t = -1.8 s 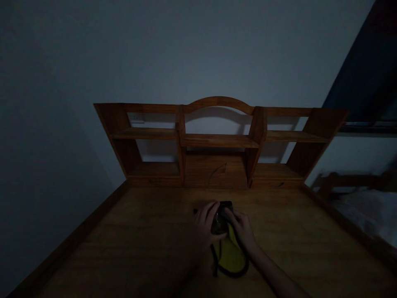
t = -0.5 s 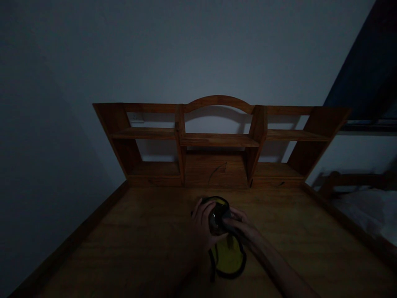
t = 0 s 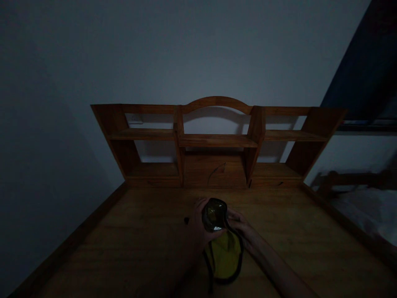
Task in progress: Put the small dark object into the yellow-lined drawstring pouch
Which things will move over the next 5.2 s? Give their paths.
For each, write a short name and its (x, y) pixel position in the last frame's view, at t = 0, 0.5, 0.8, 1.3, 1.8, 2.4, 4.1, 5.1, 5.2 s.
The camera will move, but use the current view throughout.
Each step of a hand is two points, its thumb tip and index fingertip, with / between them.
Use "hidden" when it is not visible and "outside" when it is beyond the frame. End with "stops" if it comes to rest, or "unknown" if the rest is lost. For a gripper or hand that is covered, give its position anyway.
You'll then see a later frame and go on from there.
small dark round glass object: (214, 216) (218, 223) (219, 225) (220, 225) (213, 215) (219, 223) (220, 220) (219, 222) (220, 224)
left hand: (222, 226)/(208, 201) (223, 231)/(220, 209) (224, 236)/(223, 211) (224, 235)/(217, 207) (220, 226)/(208, 200) (228, 238)/(217, 206) (226, 233)/(215, 204) (228, 242)/(216, 204) (229, 244)/(217, 205)
right hand: (226, 224)/(219, 208) (224, 223)/(220, 210) (223, 221)/(219, 212) (226, 214)/(223, 220) (228, 208)/(222, 213) (226, 217)/(220, 213) unknown

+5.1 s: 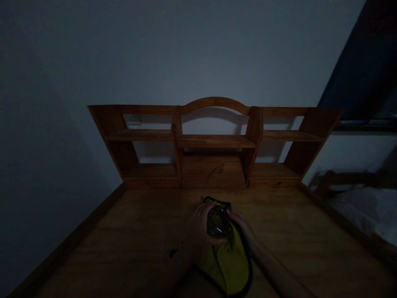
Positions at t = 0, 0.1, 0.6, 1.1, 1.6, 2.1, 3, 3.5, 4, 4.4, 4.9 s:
yellow cloth pouch with black trim: (225, 252) (226, 253) (227, 254) (226, 255) (226, 254) (225, 252) (217, 243) (216, 244) (216, 245) (218, 246) (220, 246)
left hand: (226, 242)/(215, 204) (227, 245)/(216, 206) (228, 248)/(218, 207) (229, 248)/(221, 209) (229, 248)/(220, 209) (228, 246)/(219, 209) (221, 230)/(210, 203) (217, 223)/(211, 201) (211, 229)/(222, 209) (217, 233)/(222, 209) (220, 232)/(218, 207)
right hand: (228, 211)/(221, 208) (227, 212)/(221, 209) (226, 212)/(220, 211) (227, 212)/(224, 211) (229, 213)/(227, 212) (229, 213)/(225, 212) (228, 215)/(222, 213) (224, 218)/(220, 207) (222, 218)/(219, 209) (224, 216)/(222, 212) (227, 212)/(224, 213)

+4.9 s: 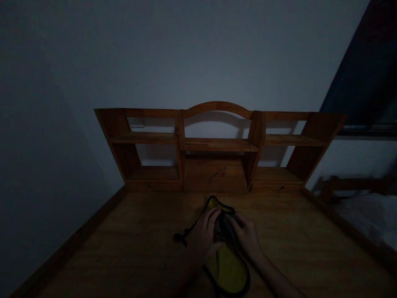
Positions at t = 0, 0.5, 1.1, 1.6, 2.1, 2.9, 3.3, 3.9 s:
left hand: (222, 238)/(220, 211) (224, 237)/(215, 209) (223, 238)/(218, 211) (219, 239)/(226, 217) (221, 238)/(227, 219) (225, 239)/(219, 210) (225, 240)/(223, 214) (226, 242)/(218, 211)
right hand: (229, 217)/(226, 218) (231, 215)/(226, 215) (229, 226)/(225, 219) (224, 226)/(221, 218) (227, 222)/(224, 226) (225, 222)/(222, 215) (224, 221)/(220, 220) (227, 216)/(225, 220)

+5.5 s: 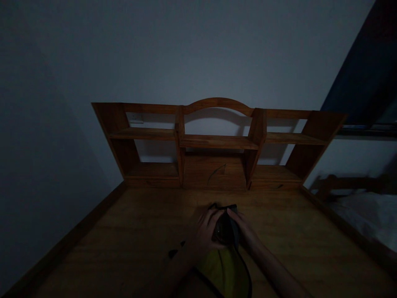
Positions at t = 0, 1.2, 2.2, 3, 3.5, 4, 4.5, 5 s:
small dark round glass object: (223, 228) (218, 220) (211, 213) (220, 224) (219, 221) (218, 225) (220, 227) (219, 223)
yellow cloth pouch with black trim: hidden (222, 251) (219, 242) (219, 249) (221, 249) (214, 253) stops
left hand: (225, 247)/(223, 211) (223, 233)/(214, 204) (213, 220)/(207, 198) (222, 238)/(221, 210) (219, 234)/(217, 207) (221, 237)/(218, 209) (224, 240)/(223, 212) (221, 236)/(217, 208)

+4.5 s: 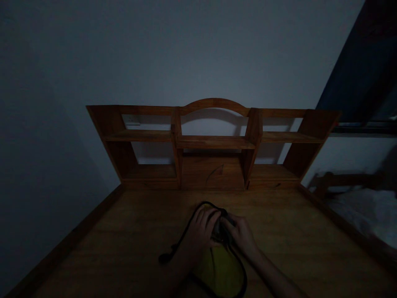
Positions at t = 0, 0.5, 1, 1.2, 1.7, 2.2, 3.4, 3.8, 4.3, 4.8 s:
small dark round glass object: (218, 228) (216, 224) (217, 228) (217, 229) (217, 229) (217, 228) (215, 221) (217, 226) (216, 222) (211, 216)
yellow cloth pouch with black trim: (213, 257) (213, 255) (214, 256) (214, 256) (216, 255) (216, 253) (211, 246) (211, 251) (211, 250) (212, 248)
left hand: (222, 241)/(221, 213) (219, 237)/(215, 209) (222, 242)/(216, 212) (222, 243)/(216, 213) (221, 242)/(218, 214) (221, 241)/(215, 211) (217, 233)/(212, 206) (222, 240)/(221, 213) (220, 235)/(213, 208) (214, 228)/(206, 203)
right hand: (222, 219)/(219, 221) (224, 215)/(221, 222) (225, 219)/(218, 214) (223, 223)/(217, 211) (222, 221)/(220, 218) (224, 215)/(221, 215) (223, 222)/(218, 209) (221, 219)/(216, 213) (225, 214)/(219, 218) (223, 217)/(217, 211)

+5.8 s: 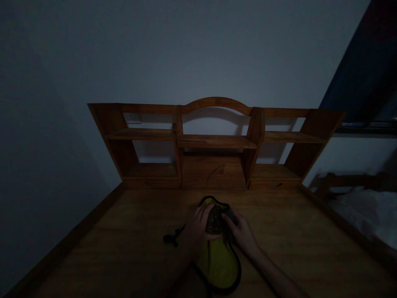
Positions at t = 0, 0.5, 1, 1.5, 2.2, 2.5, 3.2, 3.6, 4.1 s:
small dark round glass object: (215, 221) (217, 226) (219, 230) (219, 228) (213, 215) (214, 217) (216, 220) (219, 223) (222, 229)
left hand: (218, 235)/(214, 206) (224, 245)/(216, 210) (226, 249)/(221, 213) (225, 245)/(218, 212) (220, 227)/(208, 201) (219, 227)/(208, 203) (219, 231)/(214, 205) (222, 239)/(216, 206) (226, 246)/(221, 212)
right hand: (224, 215)/(221, 214) (223, 218)/(219, 220) (221, 224)/(222, 220) (225, 214)/(222, 220) (227, 214)/(218, 209) (226, 215)/(219, 209) (224, 217)/(221, 209) (223, 222)/(220, 211) (223, 227)/(219, 214)

